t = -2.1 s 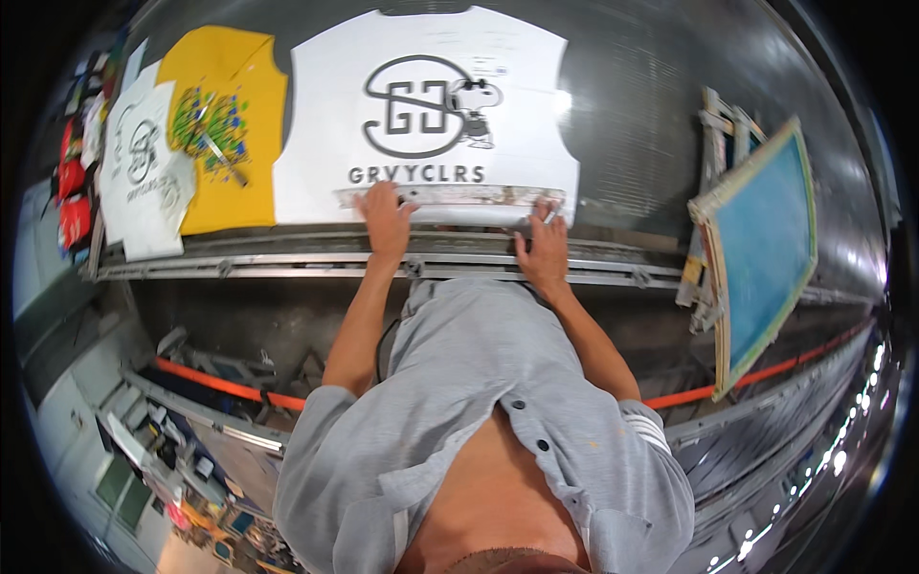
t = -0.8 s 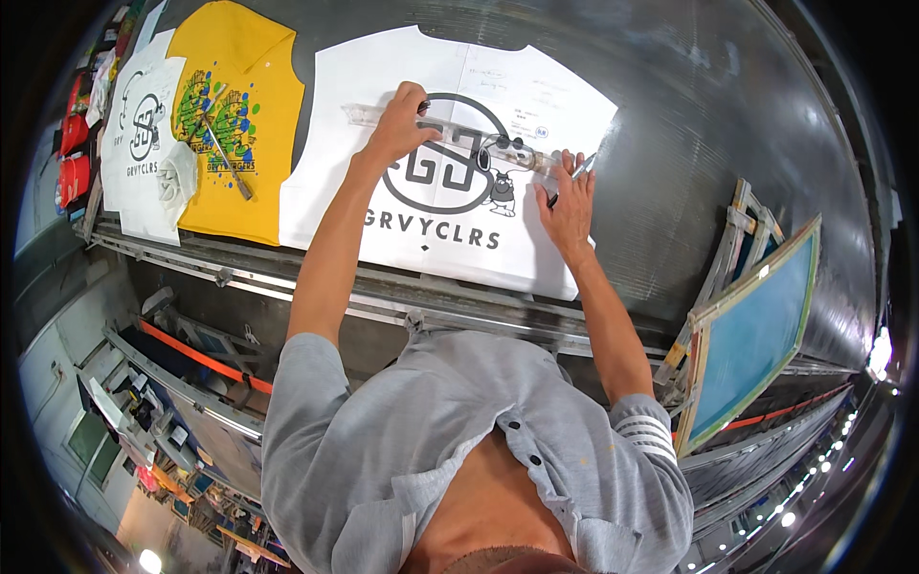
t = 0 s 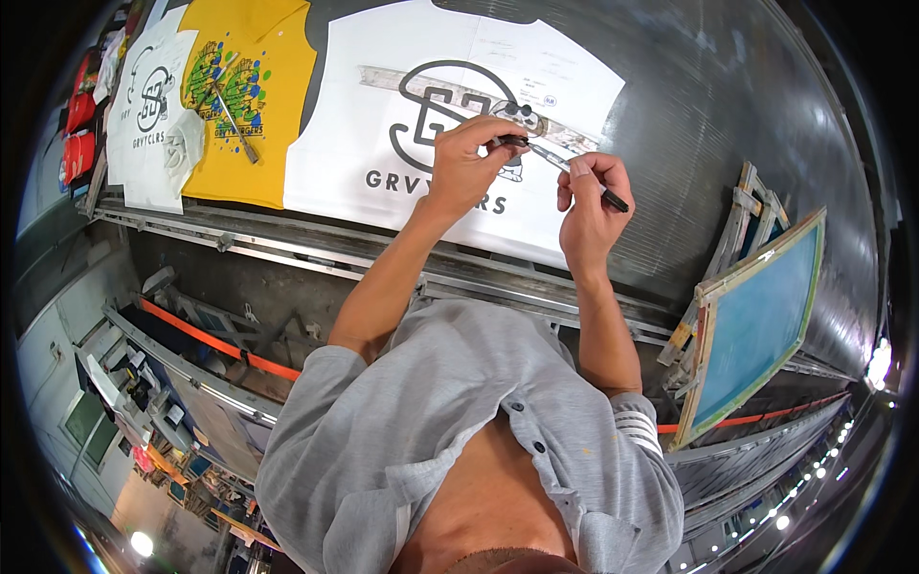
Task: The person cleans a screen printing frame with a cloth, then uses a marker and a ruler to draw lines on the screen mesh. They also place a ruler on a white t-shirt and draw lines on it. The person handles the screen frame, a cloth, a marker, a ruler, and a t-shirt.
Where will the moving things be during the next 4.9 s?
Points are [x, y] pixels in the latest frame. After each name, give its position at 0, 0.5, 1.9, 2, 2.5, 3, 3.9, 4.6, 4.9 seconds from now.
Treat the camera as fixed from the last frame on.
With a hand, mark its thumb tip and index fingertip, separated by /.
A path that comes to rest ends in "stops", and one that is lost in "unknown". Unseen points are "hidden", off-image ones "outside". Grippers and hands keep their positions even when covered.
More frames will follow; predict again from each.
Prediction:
pen with black end and silver barrel: [579, 177] [556, 232] hidden hidden hidden hidden [620, 215] [548, 183] [590, 167]
small black pen cap: [510, 141] [531, 233] hidden hidden hidden hidden hidden hidden [535, 206]
left hand: [517, 148]/[523, 132] [519, 247]/[522, 263] [412, 307]/[416, 310] [404, 305]/[409, 307] [376, 304]/[389, 301] [373, 314]/[379, 307] [472, 144]/[411, 116] [501, 112]/[422, 87] [501, 114]/[423, 86]
right hand: [578, 163]/[575, 165] [541, 241]/[539, 240] [527, 298]/[530, 297] [509, 289]/[516, 285] [450, 275]/[461, 267] [463, 283]/[470, 277] [615, 212]/[616, 206] [545, 189]/[537, 190] [579, 169]/[584, 165]

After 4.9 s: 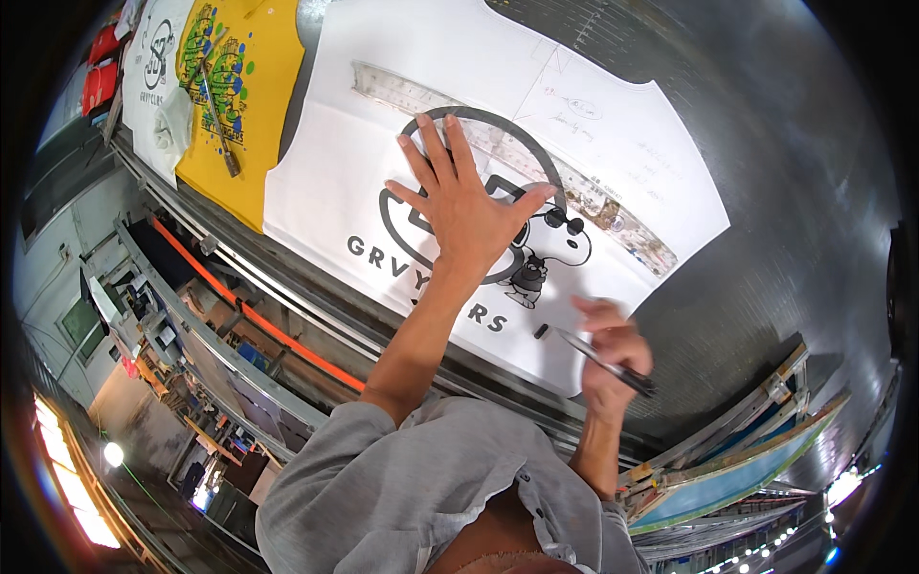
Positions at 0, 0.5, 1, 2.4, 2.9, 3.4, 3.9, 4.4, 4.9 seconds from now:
pen with black end and silver barrel: [609, 364] [634, 295] [636, 294] [634, 294] [633, 291] [682, 316] [604, 129] [600, 132] [586, 127]
right hand: [591, 368]/[605, 350] [609, 287]/[615, 283] [611, 281]/[617, 278] [612, 287]/[615, 274] [606, 281]/[611, 273] [661, 318]/[670, 303] [602, 125]/[606, 116] [588, 125]/[601, 130] [569, 118]/[580, 123]

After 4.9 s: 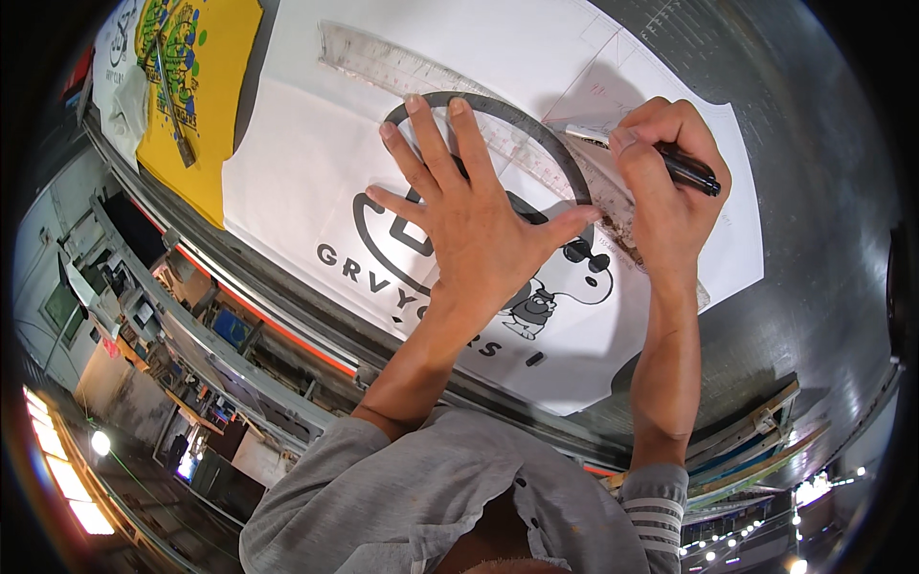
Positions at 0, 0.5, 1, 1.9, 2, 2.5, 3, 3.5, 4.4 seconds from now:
clear stained plastic ruler: [523, 148] [523, 148] [523, 148] [523, 148] [523, 148] [531, 165] [534, 162] [515, 152] [524, 170]
pen with black end and silver barrel: [642, 155] [658, 172] [715, 267] [737, 268] [701, 224] [854, 289] [719, 385] [676, 404] [532, 421]
left hand: [584, 216]/[452, 108] [584, 218]/[452, 109] [574, 209]/[452, 106] [560, 201]/[448, 103] [564, 203]/[450, 103] [559, 209]/[447, 111] [552, 204]/[435, 108] [528, 187]/[415, 91] [518, 169]/[536, 37]
right hand: [620, 137]/[635, 148] [636, 152]/[653, 163] [703, 254]/[715, 263] [717, 258]/[725, 264] [693, 227]/[704, 229] [864, 320]/[852, 305] [729, 387]/[724, 394] [684, 401]/[680, 407] [536, 418]/[537, 423]

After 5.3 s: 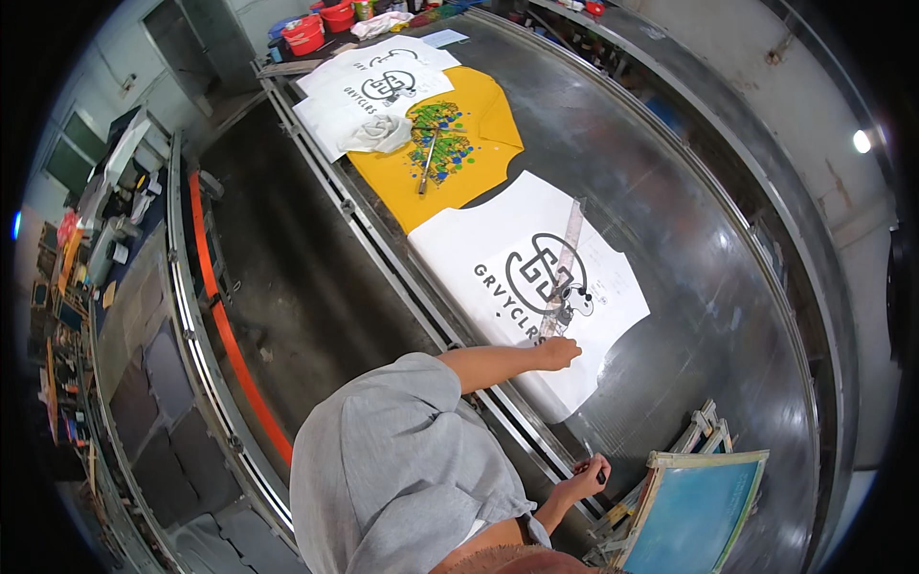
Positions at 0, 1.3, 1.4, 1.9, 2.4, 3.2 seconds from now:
pen with black end and silver barrel: [590, 469] [500, 453] [493, 458] [509, 471] [542, 481] [539, 407]
small black pen cap: hidden [487, 372] [484, 379] [480, 432] hidden hidden
left hand: [570, 367]/[571, 355] [483, 359]/[485, 364] [482, 365]/[485, 368] [483, 427]/[488, 421] [510, 455]/[510, 458] [512, 413]/[506, 413]
right hand: [601, 454]/[596, 457] [502, 455]/[509, 448] [495, 460]/[502, 453] [507, 470]/[509, 467] [546, 485]/[540, 481] [531, 465]/[519, 457]

